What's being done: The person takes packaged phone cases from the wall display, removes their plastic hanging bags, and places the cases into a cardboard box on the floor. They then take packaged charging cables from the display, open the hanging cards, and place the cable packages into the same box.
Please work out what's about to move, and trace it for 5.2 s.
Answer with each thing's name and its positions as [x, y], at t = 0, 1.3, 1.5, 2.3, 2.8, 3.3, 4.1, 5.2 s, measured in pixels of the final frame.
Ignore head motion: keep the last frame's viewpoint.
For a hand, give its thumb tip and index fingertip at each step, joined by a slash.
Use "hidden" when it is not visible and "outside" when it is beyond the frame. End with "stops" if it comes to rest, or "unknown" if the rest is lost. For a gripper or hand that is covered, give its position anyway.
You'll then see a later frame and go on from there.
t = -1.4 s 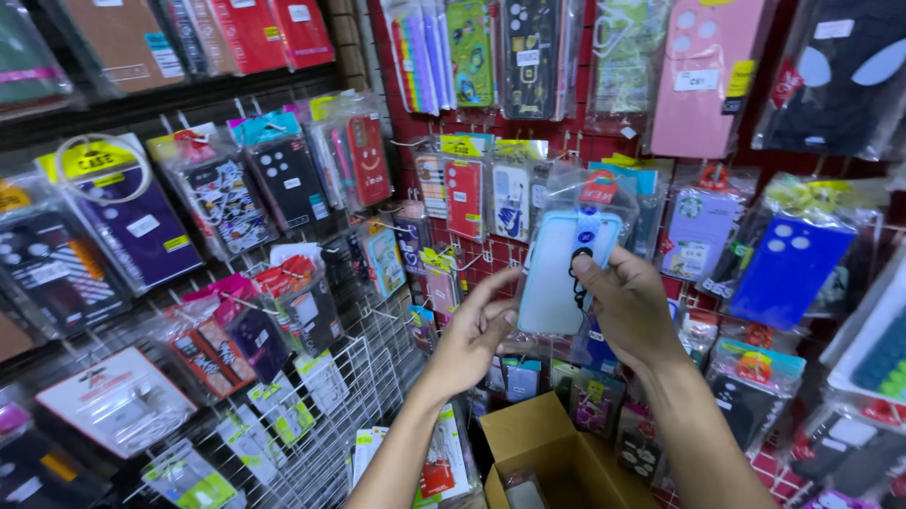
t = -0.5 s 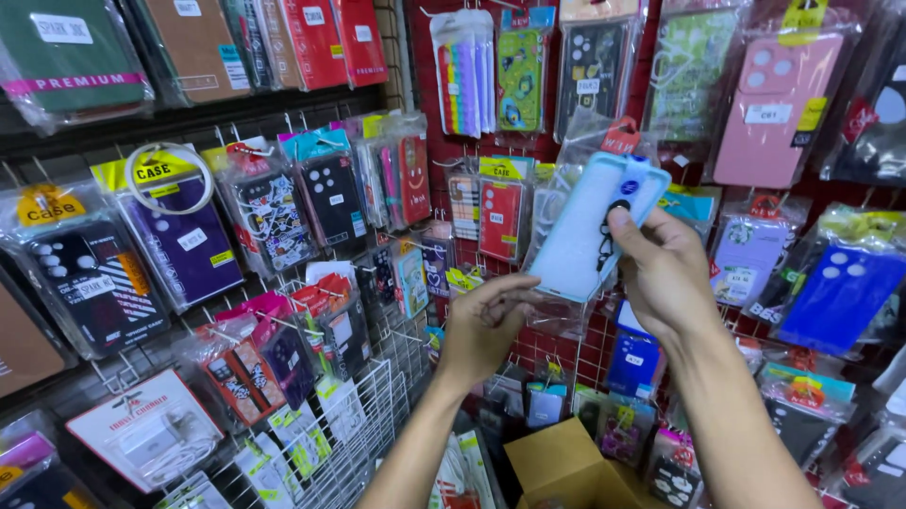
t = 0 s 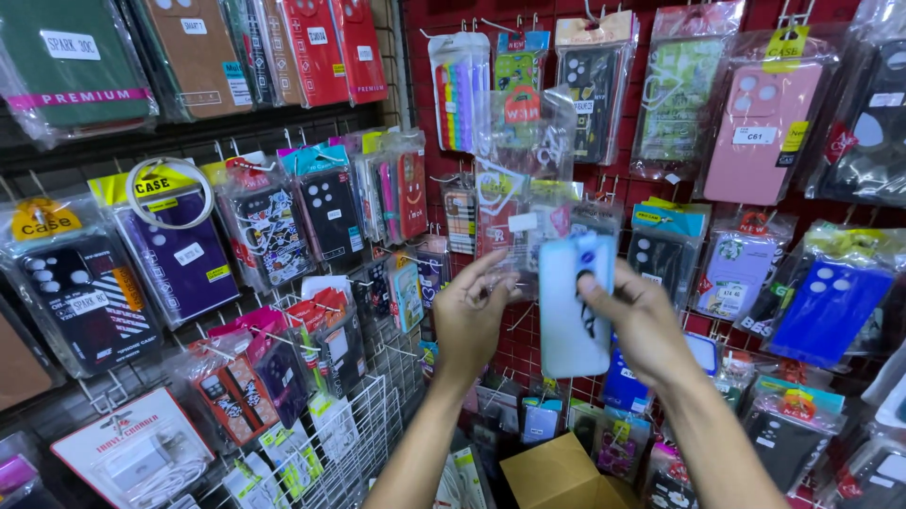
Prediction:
light blue phone case with black strap: [576, 305] [561, 358] [572, 360] [567, 335] [582, 332] [551, 315] [525, 345] [519, 343]
clear plastic bag with red tab: [521, 191] [516, 207] [520, 211] [523, 207] [521, 219] [498, 211] [476, 221] [511, 319]
left hand: [510, 280]/[504, 249] [513, 291]/[517, 282] [520, 297]/[526, 289] [522, 314]/[527, 249] [552, 331]/[519, 237] [531, 282]/[501, 233] [482, 274]/[526, 230] [506, 323]/[549, 297]
right hand: [581, 284]/[567, 278] [551, 326]/[535, 324] [563, 323]/[561, 300] [567, 306]/[578, 278] [576, 306]/[616, 259] [576, 359]/[600, 299] [569, 404]/[571, 379] [569, 405]/[576, 403]

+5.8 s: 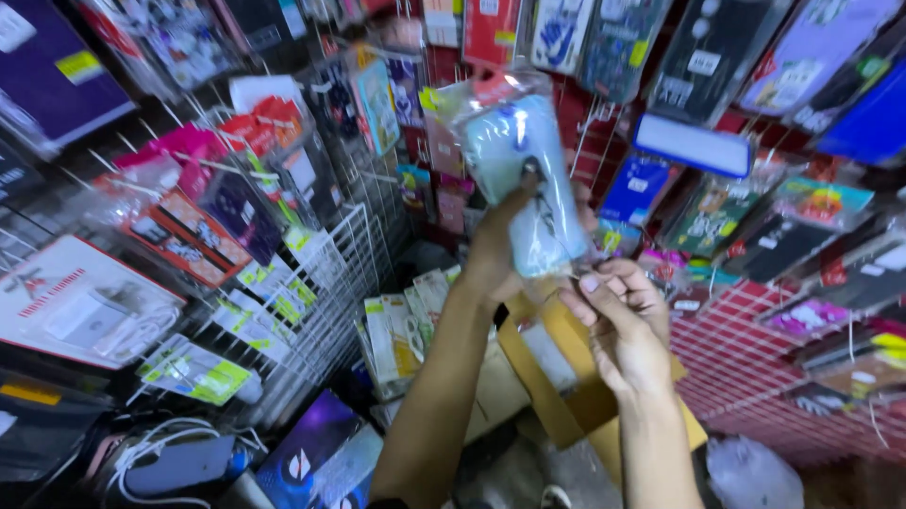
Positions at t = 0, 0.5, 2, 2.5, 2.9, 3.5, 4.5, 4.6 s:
light blue phone case with black strap: [524, 187] [503, 263] [489, 326] [477, 341] [475, 347] [476, 333] [533, 324] [539, 322]
clear plastic bag with red tab: [520, 181] [505, 270] [489, 326] [477, 341] [474, 347] [475, 333] [533, 322] [539, 320]
left hand: [528, 178]/[570, 160] [488, 244]/[527, 237] [479, 363]/[463, 339] [474, 361]/[462, 342] [464, 351]/[461, 349] [461, 362]/[457, 355] [523, 349]/[513, 352] [532, 347]/[524, 350]
right hand: [595, 281]/[601, 270] [540, 327]/[553, 294] [526, 337]/[528, 349] [515, 338]/[520, 344] [501, 342]/[508, 353] [501, 353]/[505, 363] [561, 347]/[561, 349] [566, 344]/[568, 348]

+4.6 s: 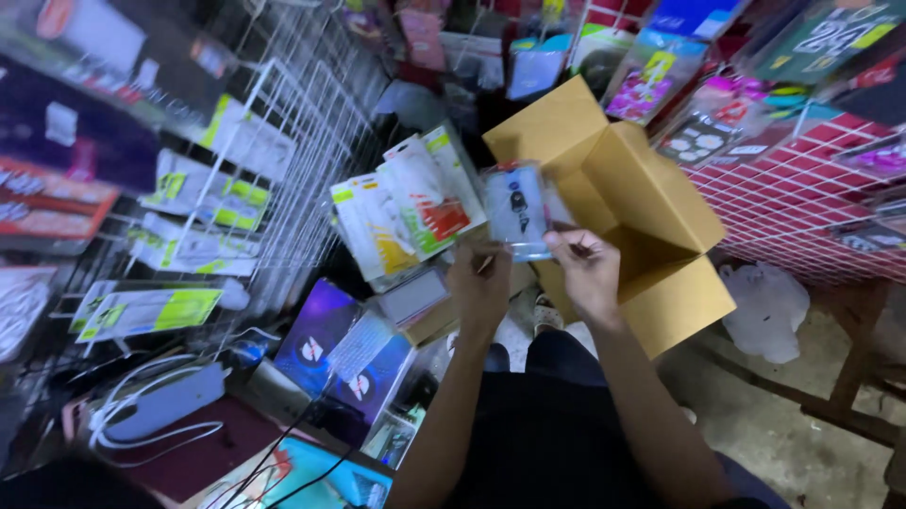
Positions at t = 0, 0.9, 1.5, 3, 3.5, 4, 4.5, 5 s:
light blue phone case with black strap: [517, 211] [562, 227] [539, 226] [558, 222] stops
clear plastic bag with red tab: [517, 208] [561, 222] [537, 223] [557, 219] stops
lavender phone case with logo print: [411, 297] [411, 297] [411, 297] [411, 297] [423, 300] [463, 317] [471, 284] [547, 179]
clear plastic bag with pink tab: hidden [429, 287] [429, 287] [429, 287] [425, 291] [462, 336] [463, 287] [525, 211]
left hand: [505, 249]/[496, 253] [561, 267]/[548, 243] [578, 250]/[559, 241] [376, 315]/[363, 313] [385, 318]/[383, 316] [446, 338]/[447, 334] [446, 289]/[457, 272] [499, 218]/[518, 206]
right hand: [550, 237]/[551, 242] [591, 256]/[596, 235] [567, 249]/[566, 231] [423, 325]/[422, 310] [420, 298]/[425, 301] [443, 300]/[432, 308] [462, 299]/[467, 284] [544, 236]/[558, 198]

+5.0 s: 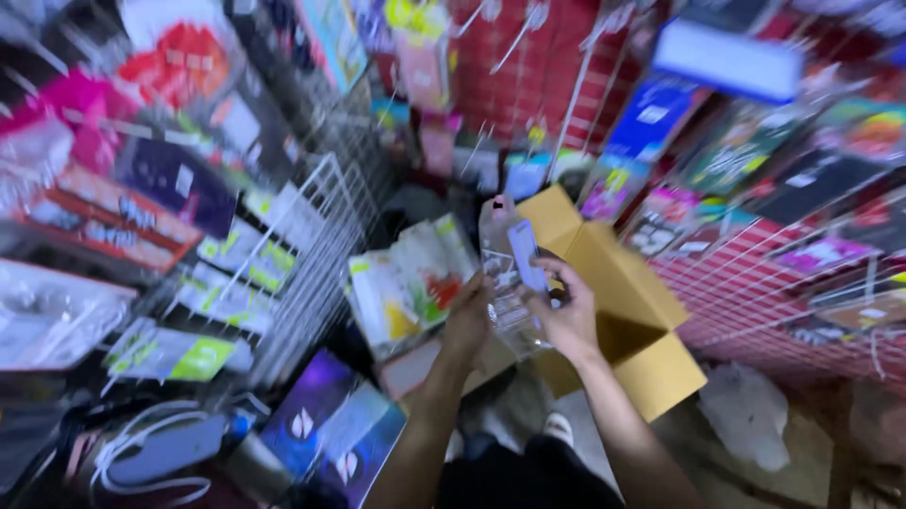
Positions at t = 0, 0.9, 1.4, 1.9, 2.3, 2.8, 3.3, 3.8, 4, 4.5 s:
lavender phone case with logo print: [527, 257] [695, 73] [659, 45] [650, 23] [654, 46] [668, 66] [642, 73] [635, 91] [632, 91] [655, 80]
clear plastic bag with pink tab: [510, 280] outside outside outside outside outside outside outside outside outside
left hand: [488, 280]/[503, 272] [633, 65]/[653, 0] [626, 45]/outside [654, 3]/outside outside outside outside outside outside outside
right hand: [523, 294]/[533, 267] [765, 86]/[735, 56] [685, 85]/[687, 81] [628, 143]/[710, 24] [620, 150]/[706, 33] [623, 150]/[716, 48] [593, 165]/[688, 61] [582, 187]/[676, 84] [581, 202]/[673, 90] [625, 167]/[690, 87]

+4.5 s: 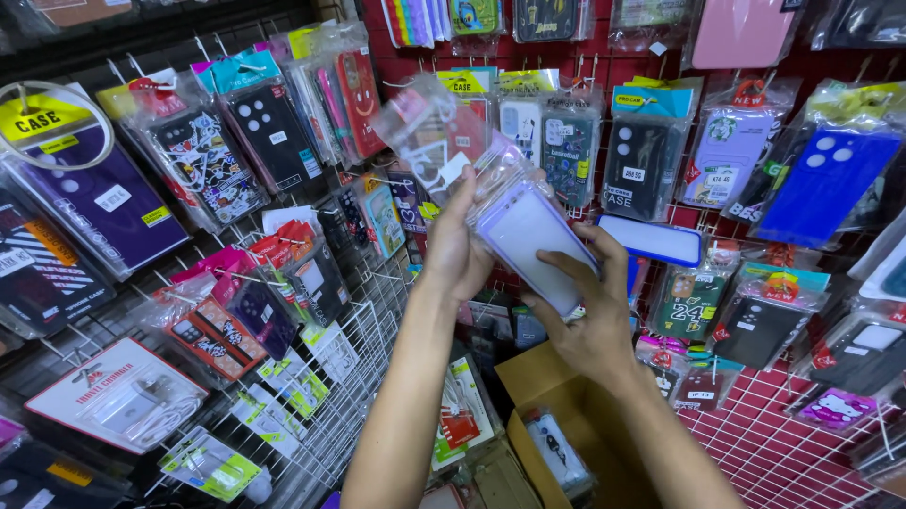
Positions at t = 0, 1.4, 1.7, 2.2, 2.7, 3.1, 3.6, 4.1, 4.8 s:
lavender phone case with logo print: [535, 252] [528, 262] [508, 268] [521, 243] [521, 234] [560, 204] [524, 171] [547, 206] [554, 227]
clear plastic bag with pink tab: [460, 167] [447, 167] [450, 173] [491, 199] [508, 191] [558, 188] [524, 176] [546, 197] [554, 218]
left hand: [467, 169]/[519, 164] [492, 212]/[503, 160] [438, 184]/[454, 121] [508, 213]/[535, 168] [501, 193]/[554, 172] [565, 226]/[615, 212] [511, 169]/[591, 172] [506, 188]/[595, 203] [556, 302]/[530, 260]
right hand: [528, 303]/[546, 256] [500, 334]/[584, 255] [486, 340]/[549, 271] [506, 339]/[598, 243] [553, 302]/[582, 277] [572, 288]/[604, 272] [560, 320]/[617, 264] [594, 295]/[592, 283] [589, 267]/[606, 285]

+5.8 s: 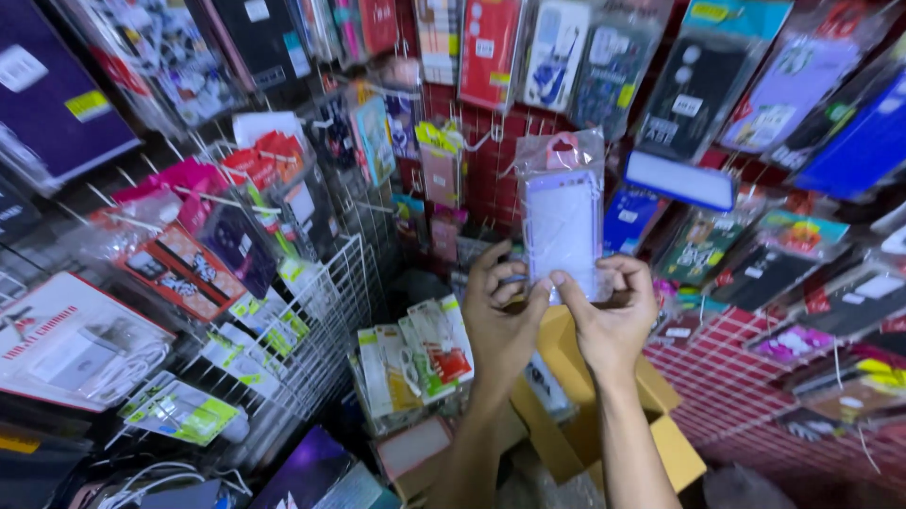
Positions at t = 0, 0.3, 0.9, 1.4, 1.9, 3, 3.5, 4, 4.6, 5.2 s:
lavender phone case with logo print: [563, 235] [519, 268] [527, 331] [553, 340] [561, 374] [538, 385] [542, 370] stops
clear plastic bag with pink tab: [562, 221] [519, 253] [527, 316] [550, 329] [557, 365] [536, 380] [540, 368] stops
left hand: [546, 284]/[507, 244] [494, 297]/[490, 285] [498, 359]/[494, 348] [530, 368]/[525, 357] [556, 390]/[549, 390] [586, 421]/[564, 397] [523, 392]/[517, 380] [389, 469]/[368, 461] [388, 458]/[381, 455] [406, 487]/[408, 480]
right hand: [562, 276]/[600, 265] [532, 298]/[557, 276] [555, 359]/[551, 344] [587, 359]/[585, 355] [588, 380]/[582, 376] [560, 395]/[564, 391] [566, 366]/[572, 354] [471, 417]/[473, 412] [419, 461]/[434, 445] [419, 443]/[430, 460]

